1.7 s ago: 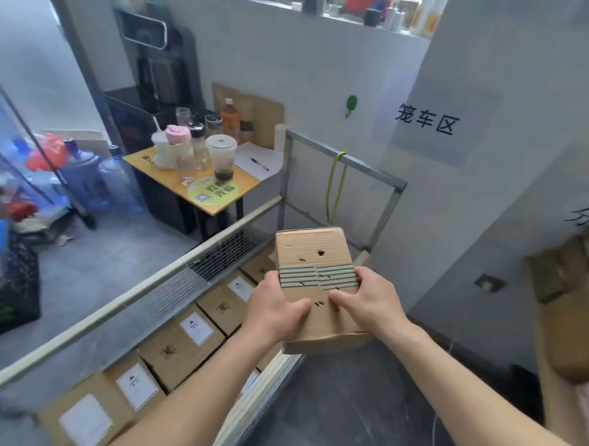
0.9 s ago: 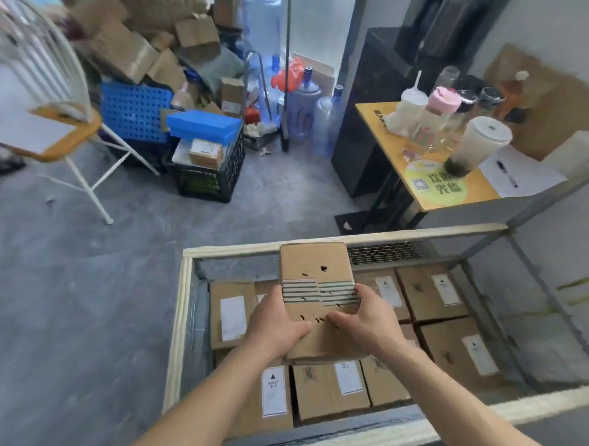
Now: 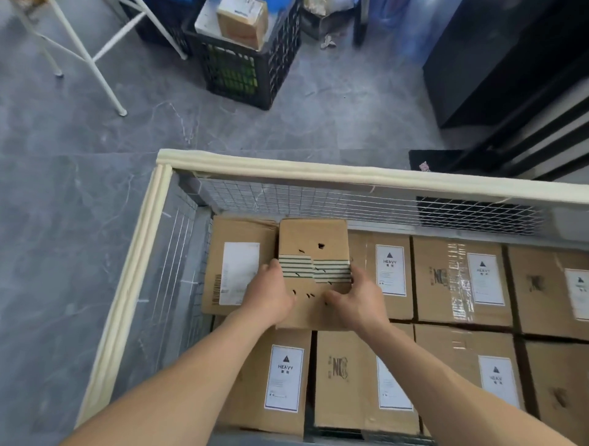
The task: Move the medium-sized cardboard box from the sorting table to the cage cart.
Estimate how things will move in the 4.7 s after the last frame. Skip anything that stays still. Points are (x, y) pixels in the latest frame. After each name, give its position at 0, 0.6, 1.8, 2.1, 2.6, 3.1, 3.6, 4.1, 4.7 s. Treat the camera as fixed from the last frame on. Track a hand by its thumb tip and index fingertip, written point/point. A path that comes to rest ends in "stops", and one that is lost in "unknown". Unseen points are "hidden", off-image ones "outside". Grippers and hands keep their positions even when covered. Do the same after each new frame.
cardboard box with striped tape: (314, 272) (308, 271) (322, 281) stops

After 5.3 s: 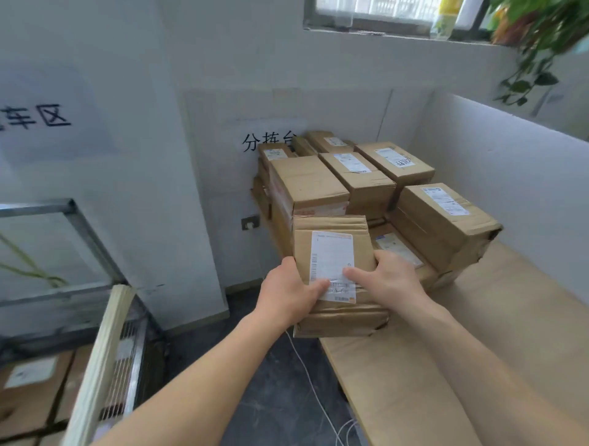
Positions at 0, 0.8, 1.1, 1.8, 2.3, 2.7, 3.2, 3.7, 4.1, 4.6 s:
creased cardboard box with white label: (335, 271) outside outside outside outside outside outside outside outside outside
left hand: (327, 277)/(303, 265) outside outside outside outside outside outside outside outside outside
right hand: (342, 267)/(356, 260) outside outside outside outside outside outside outside outside outside

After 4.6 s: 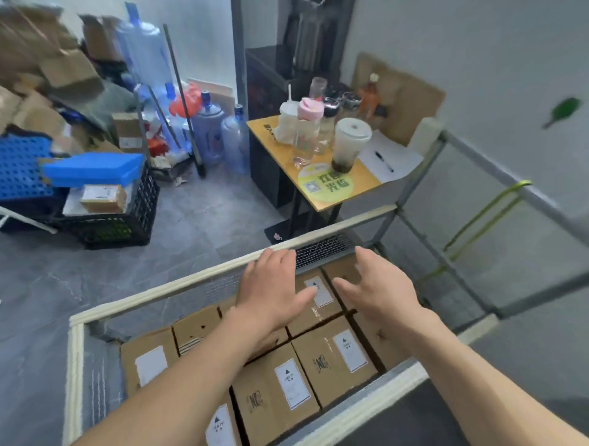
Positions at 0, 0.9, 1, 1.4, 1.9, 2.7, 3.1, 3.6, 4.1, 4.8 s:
cardboard box with white barcode label: hidden outside outside outside outside outside outside outside outside (535, 355)
left hand: (317, 282)/(296, 250) outside outside unknown
right hand: (333, 275)/(354, 255) outside outside outside unknown

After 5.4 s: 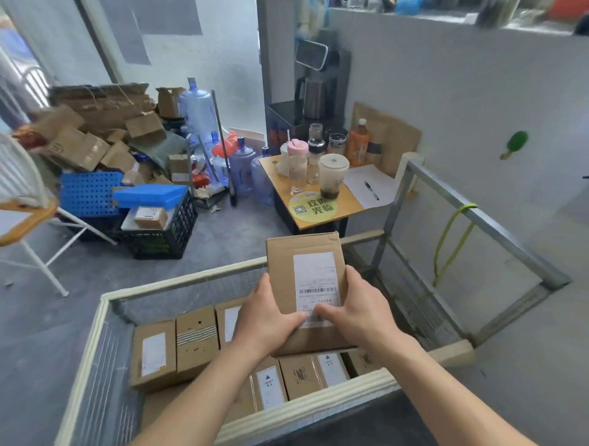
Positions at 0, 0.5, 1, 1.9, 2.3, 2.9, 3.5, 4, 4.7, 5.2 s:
cardboard box with white barcode label: (309, 292) (274, 280) (272, 295) (274, 310) (272, 310) (271, 303) (271, 303) (271, 303) hidden hidden
left hand: (307, 312)/(280, 278) (270, 292)/(248, 271) (271, 302)/(251, 287) (272, 318)/(255, 307) (271, 320)/(258, 309) (273, 276)/(263, 262) (372, 276)/(367, 234) outside/(558, 381) unknown
right hand: (313, 307)/(334, 284) (273, 289)/(291, 266) (272, 302)/(288, 283) (280, 317)/(285, 301) (281, 318)/(280, 305) (285, 277)/(292, 264) (392, 271)/(418, 255) outside unknown

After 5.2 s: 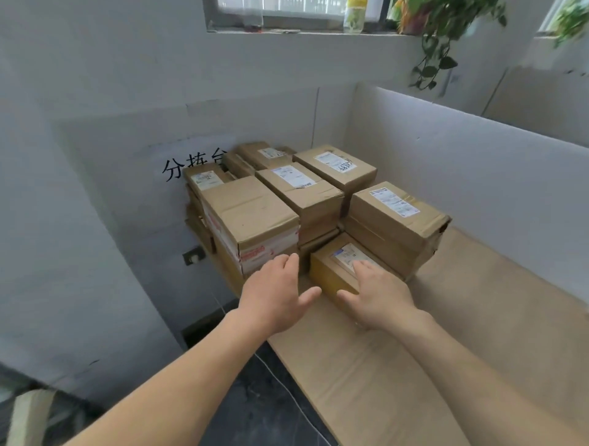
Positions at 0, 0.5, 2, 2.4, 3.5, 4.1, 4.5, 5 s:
cardboard box with blue-marked label: (345, 265) (345, 265) (353, 267) (349, 271) (306, 341) outside outside outside
left hand: (321, 283)/(298, 249) (358, 274)/(338, 254) (351, 290)/(337, 273) (344, 287)/(329, 273) (301, 364)/(279, 337) outside outside outside
right hand: (335, 286)/(351, 260) (357, 274)/(365, 261) (374, 306)/(362, 277) (357, 285)/(360, 268) (313, 359)/(326, 314) outside/(142, 383) outside outside

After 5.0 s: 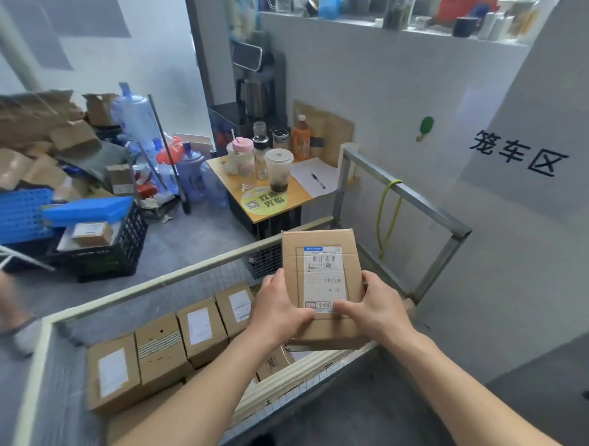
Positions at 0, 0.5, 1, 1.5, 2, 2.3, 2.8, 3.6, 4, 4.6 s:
cardboard box with blue-marked label: (322, 287) (296, 260) (278, 266) (280, 279) (272, 289) (271, 288) (271, 280) (271, 280) (271, 280) hidden
left hand: (315, 308)/(294, 273) (293, 279)/(276, 257) (278, 284)/(254, 266) (283, 294)/(261, 284) (273, 305)/(259, 295) (273, 304)/(260, 295) (274, 260)/(265, 250) (376, 242)/(365, 217) (476, 285)/(457, 247) outside
right hand: (332, 303)/(350, 279) (304, 276)/(318, 260) (286, 277)/(295, 261) (288, 286)/(294, 275) (281, 298)/(287, 284) (281, 298)/(284, 289) (283, 264)/(290, 246) (388, 253)/(407, 241) (495, 295)/(529, 282) outside

